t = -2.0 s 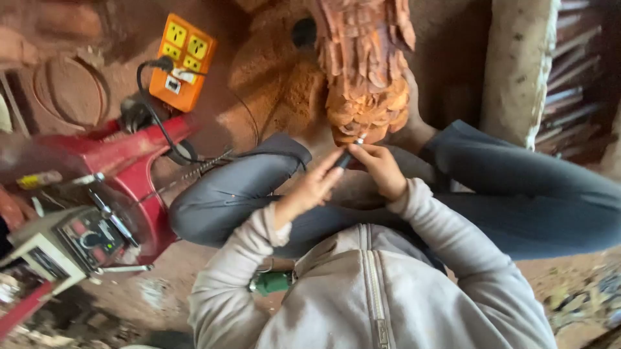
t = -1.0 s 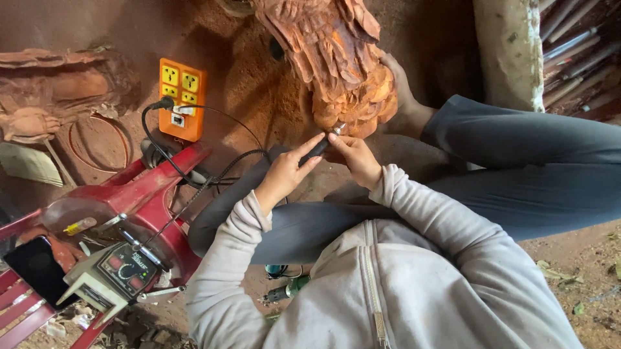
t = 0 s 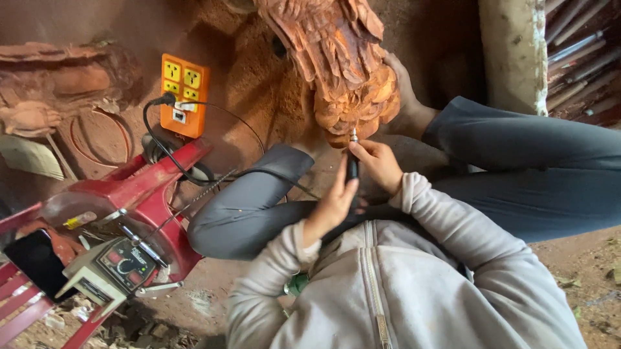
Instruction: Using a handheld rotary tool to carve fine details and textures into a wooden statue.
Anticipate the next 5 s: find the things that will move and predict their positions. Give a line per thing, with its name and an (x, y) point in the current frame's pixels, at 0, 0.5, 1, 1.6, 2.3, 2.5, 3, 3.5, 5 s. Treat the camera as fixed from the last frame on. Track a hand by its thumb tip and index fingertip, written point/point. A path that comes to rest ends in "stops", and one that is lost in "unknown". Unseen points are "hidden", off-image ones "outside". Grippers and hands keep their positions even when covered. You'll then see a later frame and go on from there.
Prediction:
black handheld rotary carving tool: (352, 166) (367, 169) (367, 167) (363, 170) (367, 163) (367, 163) (363, 166) (355, 172) (322, 166)
left hand: (356, 182)/(349, 156) (371, 176)/(352, 151) (376, 168)/(354, 143) (376, 175)/(352, 150) (376, 170)/(354, 145) (376, 170)/(354, 144) (372, 171)/(350, 146) (359, 176)/(340, 154) (322, 180)/(322, 158)
right hand: (352, 145)/(351, 157) (353, 136)/(359, 153) (354, 133)/(362, 153) (349, 138)/(359, 154) (355, 131)/(360, 146) (356, 132)/(362, 146) (352, 134)/(360, 150) (341, 141)/(352, 157) (324, 147)/(323, 156)

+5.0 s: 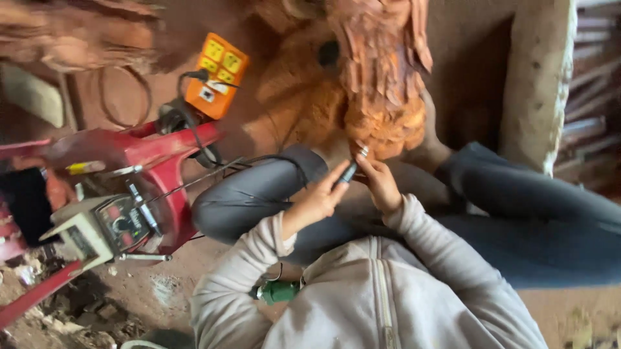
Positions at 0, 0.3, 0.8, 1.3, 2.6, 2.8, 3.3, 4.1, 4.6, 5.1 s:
black handheld rotary carving tool: (346, 174) (351, 182) (328, 200) (331, 202) (345, 193) (337, 200) (339, 191) (342, 191) (337, 191) (341, 180)
left hand: (344, 187)/(346, 167) (357, 198)/(346, 173) (337, 221)/(328, 186) (341, 224)/(334, 191) (352, 218)/(346, 184) (345, 225)/(335, 187) (348, 218)/(338, 181) (347, 217)/(341, 186) (334, 217)/(332, 188) (335, 195)/(341, 173)
right hand: (356, 156)/(349, 166) (361, 161)/(357, 164) (354, 162)/(387, 129) (363, 147)/(393, 115) (374, 170)/(387, 136) (377, 164)/(390, 140) (387, 144)/(400, 119) (361, 179)/(348, 173) (354, 169)/(348, 176) (352, 164)/(345, 169)

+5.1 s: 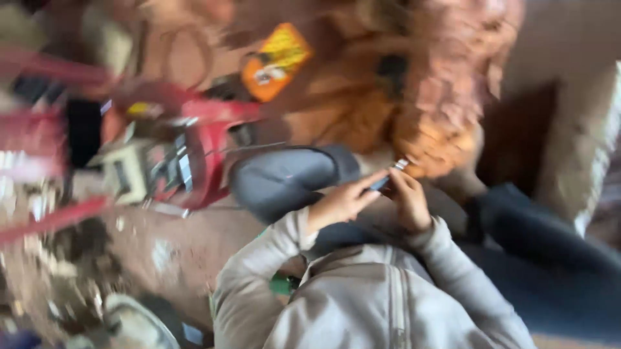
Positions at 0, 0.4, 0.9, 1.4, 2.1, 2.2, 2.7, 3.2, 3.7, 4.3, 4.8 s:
black handheld rotary carving tool: (380, 181) (376, 182) (380, 183) (382, 188) (371, 171) (372, 170) (375, 173) (376, 173) (370, 162) (401, 200) (402, 203)
left hand: (373, 193)/(383, 174) (375, 190)/(386, 171) (382, 192)/(392, 171) (385, 195)/(395, 174) (371, 179)/(387, 165) (370, 178)/(387, 163) (373, 183)/(390, 167) (372, 181)/(389, 166) (368, 169)/(386, 158) (405, 218)/(403, 190) (410, 207)/(404, 177)
right hand: (393, 169)/(384, 173) (388, 166)/(377, 172) (391, 168)/(378, 176) (396, 173)/(383, 181) (393, 169)/(377, 171) (394, 168)/(377, 169) (396, 170)/(379, 170) (396, 169)/(381, 169) (394, 163)/(377, 161) (405, 181)/(410, 194) (402, 177)/(410, 193)

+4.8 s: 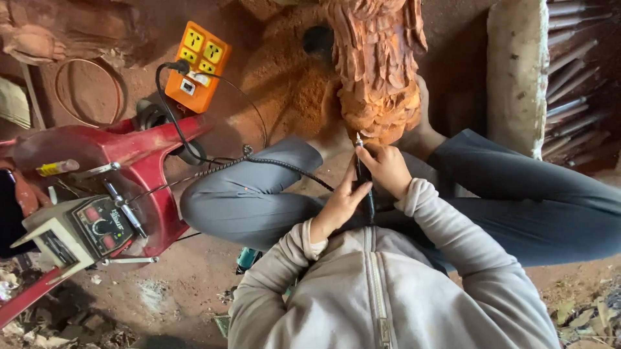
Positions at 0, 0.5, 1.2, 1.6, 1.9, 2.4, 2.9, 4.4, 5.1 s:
black handheld rotary carving tool: (364, 176) (368, 175) (372, 174) (375, 171) (375, 171) (374, 170) (360, 170) (331, 139) (321, 139)
left hand: (371, 179)/(358, 149) (373, 178)/(361, 151) (388, 179)/(369, 156) (389, 175)/(370, 150) (388, 175)/(368, 150) (388, 173)/(370, 149) (364, 182)/(360, 161) (327, 148)/(339, 129) (319, 149)/(331, 130)
right hand: (356, 149)/(370, 162) (363, 144)/(368, 158) (361, 151)/(379, 157) (361, 149)/(380, 154) (359, 146)/(379, 152) (360, 145)/(377, 150) (358, 143)/(365, 155) (353, 135)/(337, 131) (344, 135)/(329, 135)

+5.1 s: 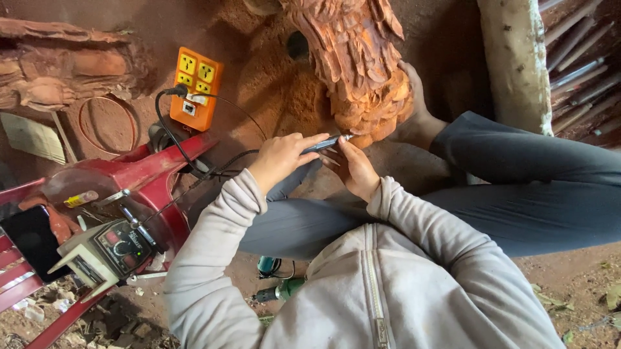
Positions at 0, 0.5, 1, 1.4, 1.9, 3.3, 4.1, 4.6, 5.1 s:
black handheld rotary carving tool: (319, 145) (329, 149) (348, 161) (382, 172) (382, 169) (338, 156) (343, 155) (334, 156) (352, 161)
left hand: (316, 156)/(327, 135) (327, 161)/(335, 138) (349, 174)/(350, 143) (392, 183)/(380, 153) (390, 178)/(375, 151) (343, 167)/(342, 146) (345, 169)/(347, 143) (339, 167)/(340, 145) (360, 171)/(356, 145)
right hand: (342, 138)/(329, 140) (351, 137)/(336, 141) (362, 141)/(352, 148) (369, 138)/(379, 151) (370, 136)/(381, 150) (357, 138)/(343, 148) (361, 135)/(344, 144) (352, 137)/(339, 149) (363, 139)/(353, 148)

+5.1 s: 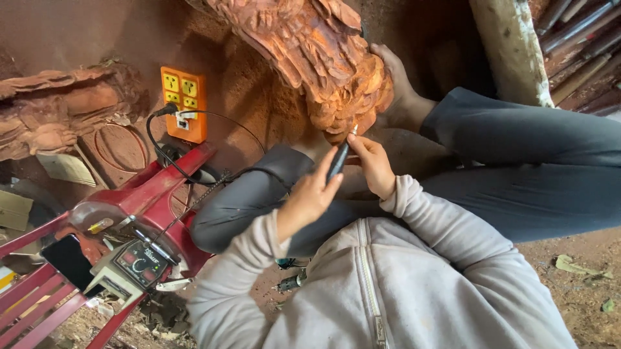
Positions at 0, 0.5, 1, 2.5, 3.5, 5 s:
black handheld rotary carving tool: (338, 162) (346, 164) (352, 157) (364, 161) (363, 169) (320, 157)
left hand: (342, 175)/(339, 146) (351, 181)/(339, 154) (359, 175)/(346, 145) (373, 174)/(358, 151) (374, 180)/(361, 158) (319, 173)/(322, 145)
right hand: (348, 136)/(341, 146) (349, 134)/(346, 147) (356, 128)/(353, 141) (350, 130)/(362, 143) (345, 140)/(362, 151) (335, 136)/(333, 148)

